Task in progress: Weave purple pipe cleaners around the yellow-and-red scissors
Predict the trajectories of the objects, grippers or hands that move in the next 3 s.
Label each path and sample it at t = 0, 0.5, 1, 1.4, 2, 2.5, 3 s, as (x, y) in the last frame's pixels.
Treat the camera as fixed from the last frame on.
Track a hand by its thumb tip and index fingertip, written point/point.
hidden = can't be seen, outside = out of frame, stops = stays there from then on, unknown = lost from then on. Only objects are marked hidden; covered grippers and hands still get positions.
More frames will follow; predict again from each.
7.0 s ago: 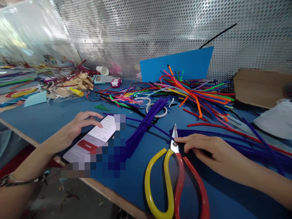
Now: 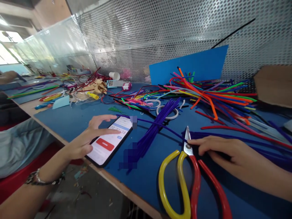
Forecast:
black smartphone: (110, 141) (107, 141) (112, 131) (115, 128) (118, 122) stops
left hand: (93, 146)/(116, 133) (100, 165)/(102, 123) (106, 141)/(103, 116) (114, 141)/(107, 113) (198, 196)/(189, 147) (203, 186)/(193, 150) (203, 186)/(191, 152)
right hand: (206, 152)/(198, 158) (209, 151)/(200, 158) (211, 153)/(200, 160) (213, 155)/(200, 160) (219, 153)/(191, 144) (214, 143)/(198, 135) (225, 156)/(217, 157)

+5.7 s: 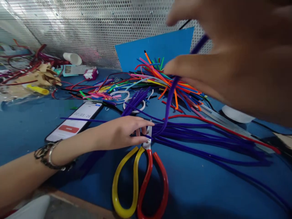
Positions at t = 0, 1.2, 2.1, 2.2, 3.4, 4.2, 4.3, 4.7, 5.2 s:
purple pipe cleaner: (172, 90) hidden hidden hidden hidden (123, 68) (124, 68) (129, 81) (157, 62)
right hand: (215, 66)/(202, 58) (92, 159)/(78, 142) (164, 135)/(155, 131) (176, 140)/(168, 136) unknown

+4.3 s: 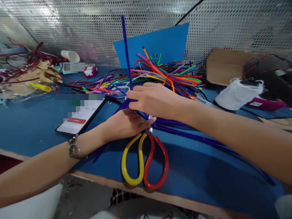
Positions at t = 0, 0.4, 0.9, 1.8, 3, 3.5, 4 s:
purple pipe cleaner: (128, 61) (132, 73) (156, 55) (205, 96) (115, 71) (85, 102) (96, 110)
left hand: (141, 120)/(151, 120) (144, 125)/(151, 119) (145, 122)/(145, 124) (143, 124)/(142, 124) (146, 125)/(146, 124) (145, 123)/(154, 123) (147, 125)/(150, 122)
right hand: (134, 104)/(136, 110) (148, 97)/(143, 102) (155, 113)/(142, 104) (160, 122)/(157, 124) (152, 123)/(152, 125) (150, 122)/(152, 121) (150, 122)/(152, 122)

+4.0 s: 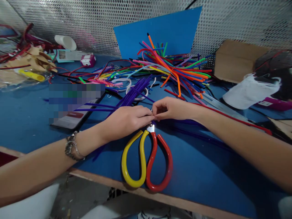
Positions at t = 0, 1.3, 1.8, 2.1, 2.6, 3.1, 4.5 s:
purple pipe cleaner: (94, 104) (112, 104) stops
purple pipe cleaner: hidden hidden hidden hidden (218, 73) (182, 53) (180, 67)
left hand: (151, 122)/(154, 119) (152, 121)/(148, 123) stops
right hand: (154, 119)/(156, 120) (167, 126)/(154, 126) (179, 123)/(174, 123) (185, 119)/(180, 124) (184, 103)/(179, 111) (165, 104)/(155, 101) (160, 109)/(148, 98)

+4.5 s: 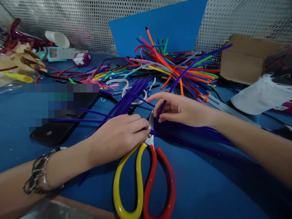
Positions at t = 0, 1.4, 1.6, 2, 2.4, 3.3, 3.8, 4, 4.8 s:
purple pipe cleaner: (96, 113) (96, 113) (93, 104) (110, 104) (114, 97) hidden hidden hidden hidden
purple pipe cleaner: (187, 69) (116, 61) (124, 60) (239, 47) (240, 127) (258, 133) outside outside hidden
purple pipe cleaner: hidden hidden hidden hidden hidden hidden (191, 128) (187, 129) (279, 91)
left hand: (148, 133)/(145, 135) (147, 132)/(148, 131) (149, 133)/(150, 129) (142, 146)/(129, 145) (129, 138)/(126, 137) (150, 130)/(152, 121) (152, 136)/(148, 124) (149, 133)/(144, 124) (155, 147)/(156, 129)
right hand: (161, 117)/(146, 105) (153, 123)/(150, 125) (153, 123)/(153, 126) (157, 125)/(155, 125) (174, 122)/(173, 121) (183, 111)/(177, 109) (209, 133)/(194, 132) (201, 135)/(190, 135) (183, 120)/(176, 125)

